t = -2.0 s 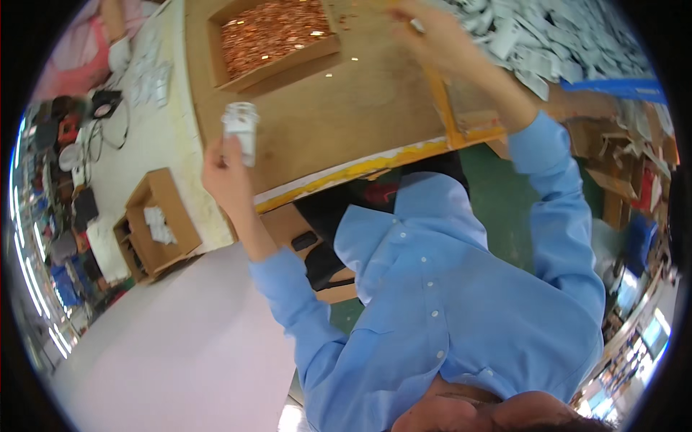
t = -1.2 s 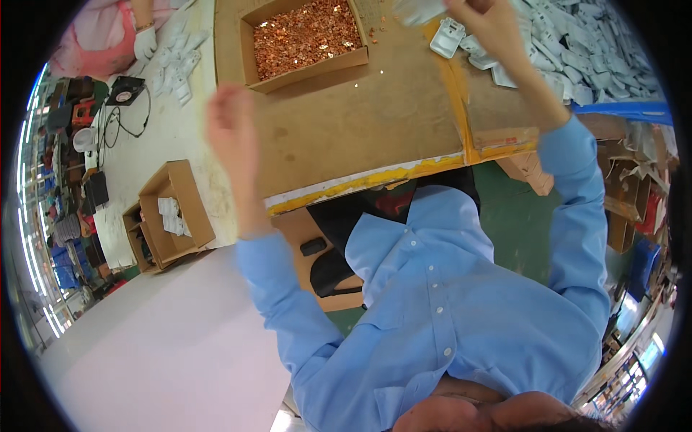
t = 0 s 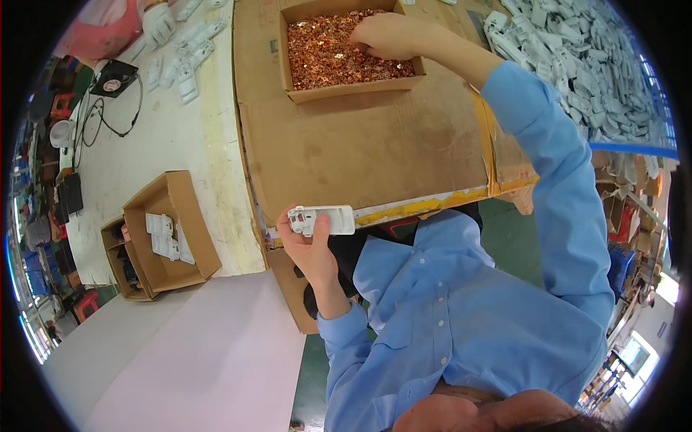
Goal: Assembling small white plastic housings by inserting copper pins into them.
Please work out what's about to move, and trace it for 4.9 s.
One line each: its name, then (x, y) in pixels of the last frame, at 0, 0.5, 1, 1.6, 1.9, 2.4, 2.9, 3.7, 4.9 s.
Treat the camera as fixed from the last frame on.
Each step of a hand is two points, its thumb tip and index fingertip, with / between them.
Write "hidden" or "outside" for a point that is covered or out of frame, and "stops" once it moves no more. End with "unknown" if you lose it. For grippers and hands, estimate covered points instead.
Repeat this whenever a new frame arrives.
white plastic housing: (322, 220) (328, 207) (399, 186) (431, 201) (440, 204) (439, 207) (446, 210) (448, 214) (205, 113)
white plastic housing: (492, 80) (492, 80) (492, 80) (492, 80) (492, 80) (492, 80) (492, 80) (492, 80) (479, 75)
small copper pin: hidden (386, 54) (459, 177) (443, 192) hidden hidden hidden hidden hidden
left hand: (321, 216)/(294, 206) (331, 205)/(300, 185) (416, 189)/(393, 163) (443, 204)/(443, 190) (444, 205)/(444, 191) (441, 199)/(442, 195) (446, 205)/(445, 200) (450, 208)/(451, 203) (208, 115)/(198, 121)
right hand: (369, 46)/(364, 46) (394, 49)/(386, 54) (468, 173)/(461, 171) (453, 194)/(457, 188) (456, 194)/(466, 179) (455, 197)/(462, 184) (463, 204)/(471, 192) (466, 206)/(472, 193) (481, 88)/(480, 53)

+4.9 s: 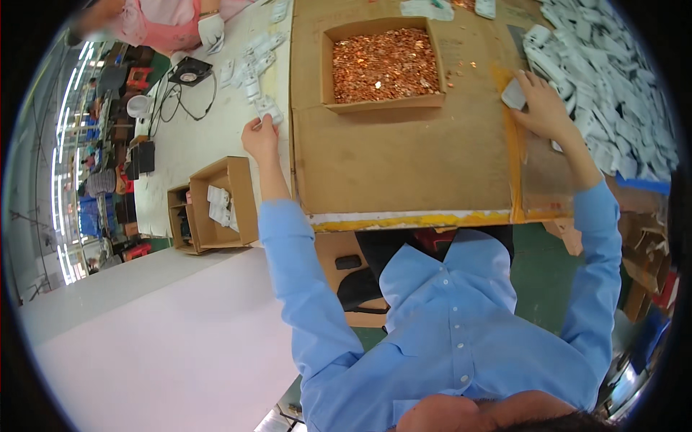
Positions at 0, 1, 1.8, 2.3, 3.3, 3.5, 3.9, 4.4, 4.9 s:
white plastic housing: (268, 111) (253, 79) stops
white plastic housing: (516, 93) (351, 212) (353, 223) (358, 218) (411, 229) (409, 227) (413, 226) (439, 241) (441, 251)
small copper pin: hidden hidden hidden hidden (465, 171) (465, 170) (472, 166) (433, 213) hidden
left hand: (269, 114)/(261, 118) (349, 199)/(354, 192) (356, 212)/(360, 206) (361, 207)/(364, 198) (411, 228)/(409, 200) (410, 228)/(408, 199) (416, 233)/(413, 195) (437, 241)/(423, 191) (438, 237)/(430, 197)
right hand: (519, 107)/(517, 69) (367, 70)/(362, 65) (366, 74)/(364, 71) (385, 84)/(389, 78) (478, 173)/(475, 171) (481, 176)/(480, 173) (486, 173)/(484, 168) (443, 219)/(444, 215) (446, 220)/(450, 215)

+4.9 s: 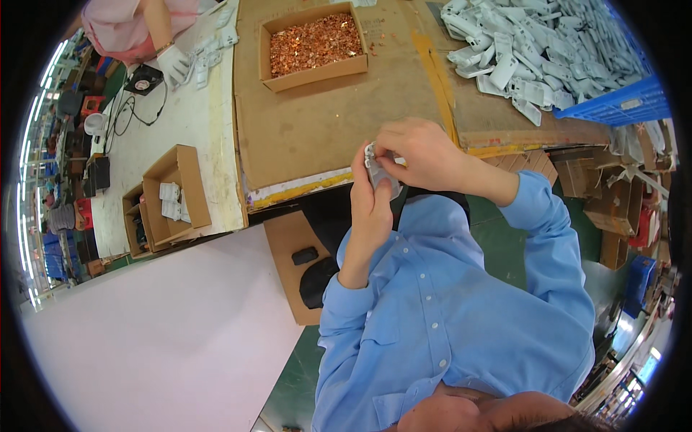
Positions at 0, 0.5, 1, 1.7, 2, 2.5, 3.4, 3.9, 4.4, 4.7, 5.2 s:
white plastic housing: (382, 172) (382, 174) (382, 174) (384, 176) (387, 174) (376, 171) (190, 102) (192, 90) stops
white plastic housing: hidden hidden hidden hidden hidden hidden (450, 19) (356, 125) (309, 208) (379, 210) (370, 213)
left hand: (382, 179)/(367, 143) (375, 165)/(377, 150) (378, 166)/(382, 156) (382, 167)/(384, 153) (387, 167)/(387, 150) (375, 164)/(373, 150) (201, 101)/(192, 107) (332, 131)/(323, 116) (294, 196)/(298, 186) (384, 199)/(386, 191) (376, 202)/(376, 198)
right hand: (386, 159)/(388, 152) (386, 163)/(388, 148) (386, 162)/(391, 153) (392, 164)/(397, 152) (394, 160)/(398, 149) (384, 159)/(385, 147) (458, 27)/(456, 12) (367, 112)/(358, 106) (306, 46)/(304, 43) (305, 47)/(308, 38) (304, 41)/(306, 38)

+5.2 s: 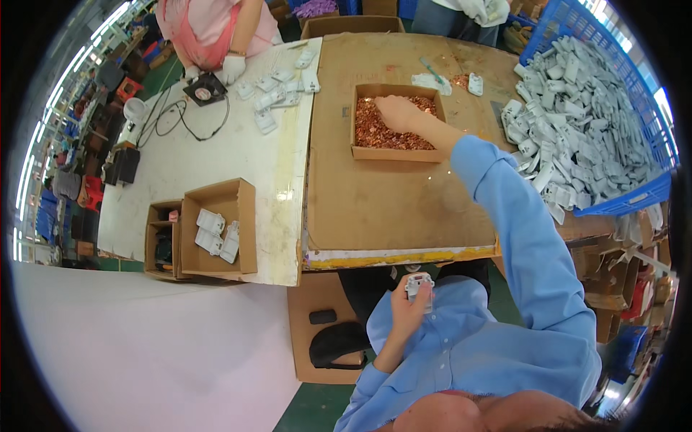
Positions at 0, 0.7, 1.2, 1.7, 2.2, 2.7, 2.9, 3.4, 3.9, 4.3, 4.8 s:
white plastic housing: (419, 292) (450, 275) (461, 270) (463, 265) (473, 271) (473, 276) (473, 278) (474, 281) (475, 277) (469, 277) (330, 182)
small copper pin: hidden hidden (492, 247) (461, 256) hidden hidden hidden hidden hidden hidden hidden
left hand: (428, 283)/(427, 278) (429, 253)/(425, 247) (444, 262)/(441, 246) (450, 265)/(445, 244) (455, 270)/(452, 248) (453, 272)/(455, 250) (454, 270)/(456, 252) (457, 270)/(462, 262) (461, 271)/(463, 260) (452, 270)/(453, 258) (306, 191)/(302, 191)
right hand: (383, 112)/(385, 109) (481, 218)/(479, 216) (494, 252)/(492, 249) (467, 260)/(468, 257) (465, 263)/(469, 257) (465, 265)/(472, 255) (466, 266)/(472, 258) (466, 267)/(474, 259) (469, 267)/(476, 259) (463, 268)/(469, 259) (501, 157)/(506, 144)

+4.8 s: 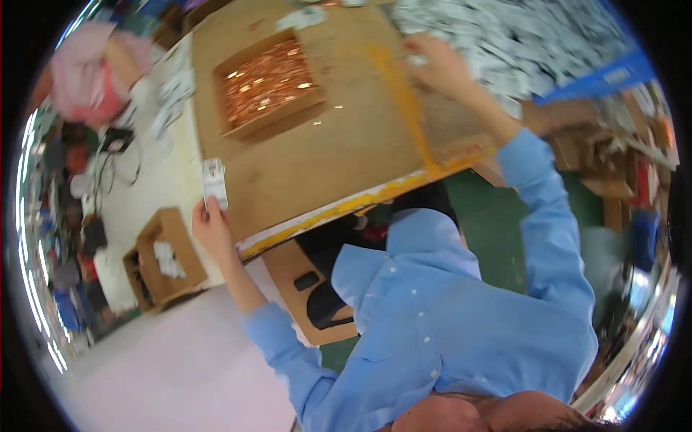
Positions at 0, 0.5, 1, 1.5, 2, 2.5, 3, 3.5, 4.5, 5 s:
white plastic housing: (214, 184) (169, 142) (169, 142) (169, 142) (169, 142) (169, 142) hidden hidden hidden hidden
white plastic housing: hidden (434, 28) (315, 191) (331, 248) (324, 252) (324, 235) (362, 215) (374, 219) (380, 222) (375, 227)
small copper pin: hidden hidden hidden hidden hidden (279, 78) (387, 146) (402, 188) hidden hidden
left hand: (213, 193)/(213, 192) (176, 150)/(167, 156) (317, 191)/(315, 176) (327, 246)/(333, 230) (322, 250)/(326, 232) (321, 236)/(322, 218) (365, 211)/(362, 194) (375, 214)/(372, 195) (380, 226)/(380, 201) (370, 222)/(380, 207)
right hand: (405, 64)/(408, 46) (451, 33)/(449, 25) (321, 160)/(312, 150) (268, 84)/(263, 86) (269, 89)/(268, 83) (278, 84)/(280, 80) (393, 144)/(384, 144) (412, 185)/(410, 182) (385, 211)/(388, 189) (383, 217)/(387, 201)

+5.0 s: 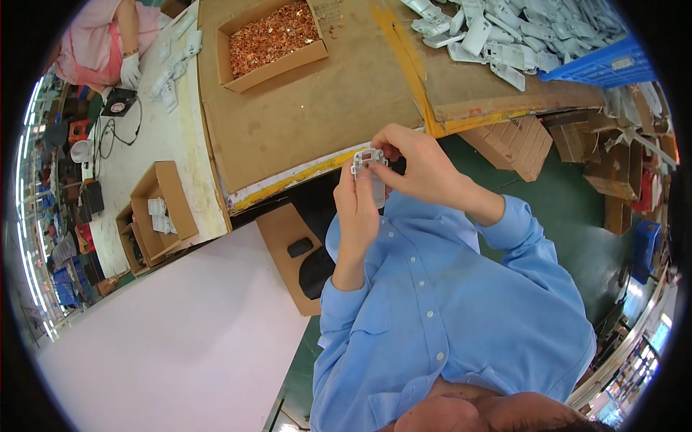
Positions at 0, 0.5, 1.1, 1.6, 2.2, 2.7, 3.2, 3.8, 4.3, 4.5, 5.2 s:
white plastic housing: (369, 175) (373, 177) (377, 177) (368, 174) (188, 121) hidden hidden hidden hidden hidden hidden
white plastic housing: hidden hidden hidden hidden (436, 32) (375, 25) (295, 149) (298, 170) (295, 186) (293, 179) (348, 159)
small copper pin: hidden hidden hidden hidden hidden hidden hidden hidden hidden (263, 40) (339, 143)
left hand: (364, 170)/(374, 156) (368, 167)/(380, 160) (377, 171)/(384, 161) (368, 171)/(370, 163) (184, 122)/(183, 129) (197, 85)/(193, 85) (279, 161)/(280, 154) (297, 192)/(283, 166) (301, 200)/(287, 174) (298, 189)/(284, 164) (360, 166)/(341, 133)
right hand: (377, 165)/(382, 149) (378, 160)/(387, 150) (384, 164)/(390, 152) (375, 162)/(383, 150) (426, 16)/(436, 4) (396, 30)/(386, 21) (310, 141)/(297, 140) (262, 51)/(266, 44) (266, 43)/(268, 38) (266, 42)/(271, 38) (352, 145)/(351, 136)

